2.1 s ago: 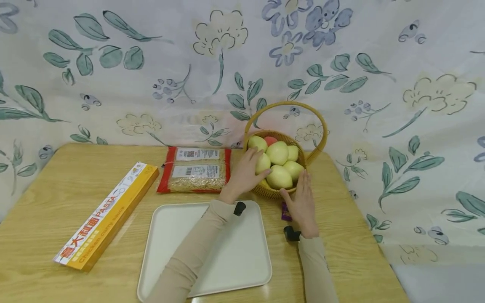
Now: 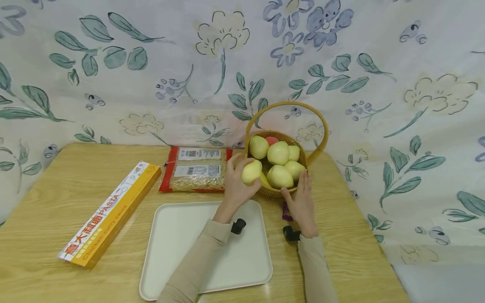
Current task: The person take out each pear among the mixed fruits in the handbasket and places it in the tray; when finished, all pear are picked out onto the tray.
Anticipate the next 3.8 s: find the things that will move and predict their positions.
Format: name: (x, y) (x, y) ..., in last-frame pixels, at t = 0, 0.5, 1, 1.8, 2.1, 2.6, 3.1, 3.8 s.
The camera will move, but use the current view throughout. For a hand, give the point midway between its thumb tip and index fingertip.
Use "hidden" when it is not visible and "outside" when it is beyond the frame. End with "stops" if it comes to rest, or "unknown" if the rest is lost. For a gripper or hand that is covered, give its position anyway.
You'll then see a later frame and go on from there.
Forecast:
pale yellow-green pear: (251, 172) (248, 190) (253, 201) (254, 209) stops
left hand: (251, 170) (247, 186) (253, 200) (265, 183) (274, 174) (283, 170) (287, 168) (286, 178)

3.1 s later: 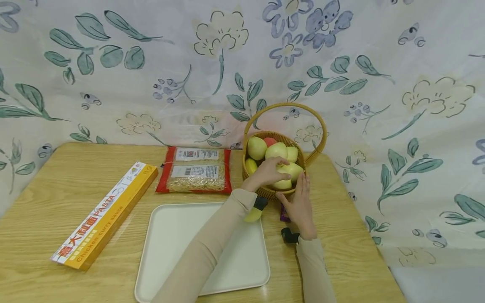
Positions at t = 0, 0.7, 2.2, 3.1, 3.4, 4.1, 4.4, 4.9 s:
pale yellow-green pear: (280, 178) (280, 178) (252, 164) (233, 185) (228, 193) (228, 206) (228, 210) (229, 212)
left hand: (286, 170) (284, 179) (251, 160) (234, 177) (228, 185) (228, 203) (229, 208) (237, 193)

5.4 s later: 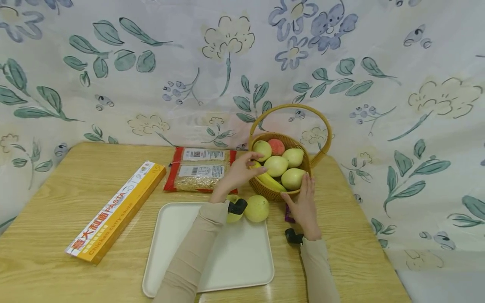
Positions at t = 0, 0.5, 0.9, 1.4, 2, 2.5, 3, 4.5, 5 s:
pale yellow-green pear: (276, 166) (276, 166) (276, 166) (276, 166) (276, 165) (277, 166) (278, 165) (273, 157) (260, 157)
left hand: (260, 162) (266, 147) (274, 154) (278, 152) (283, 155) (285, 161) (283, 166) (275, 155) (259, 152)

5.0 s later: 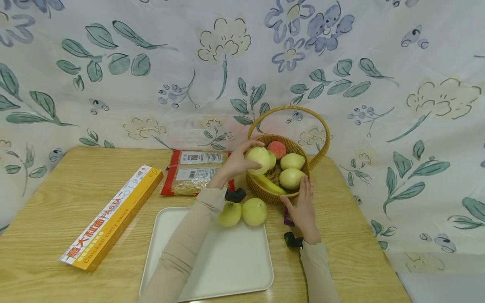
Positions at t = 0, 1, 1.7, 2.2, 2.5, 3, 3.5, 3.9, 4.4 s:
pale yellow-green pear: (258, 160) (213, 182) (202, 205) (202, 210) (202, 212) stops
left hand: (257, 155) (208, 176) (198, 199) (198, 206) (199, 211) (200, 209) (209, 194) (228, 176) (251, 157)

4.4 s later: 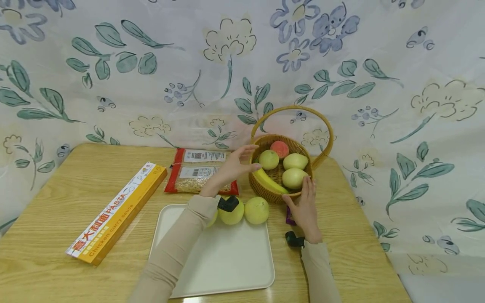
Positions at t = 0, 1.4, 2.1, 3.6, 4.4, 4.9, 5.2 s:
pale yellow-green pear: (268, 159) (270, 159) (270, 160) (276, 165) (278, 162) (273, 162) (271, 165)
left hand: (254, 156) (273, 151) (273, 149) (278, 159) (281, 157) (276, 157) (274, 160)

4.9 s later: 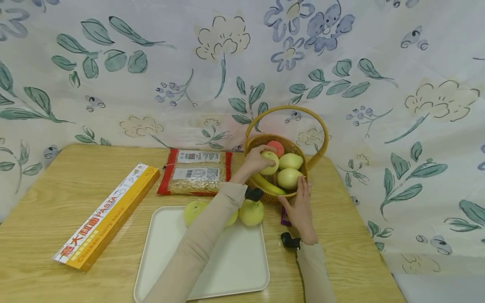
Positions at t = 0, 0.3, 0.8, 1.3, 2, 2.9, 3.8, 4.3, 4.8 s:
pale yellow-green pear: (268, 162) (266, 166) (256, 169) (250, 172) (219, 177) (174, 193) (167, 208) (168, 212) (168, 214)
left hand: (271, 158) (269, 161) (259, 163) (253, 166) (223, 171) (176, 185) (169, 200) (172, 206) (171, 208)

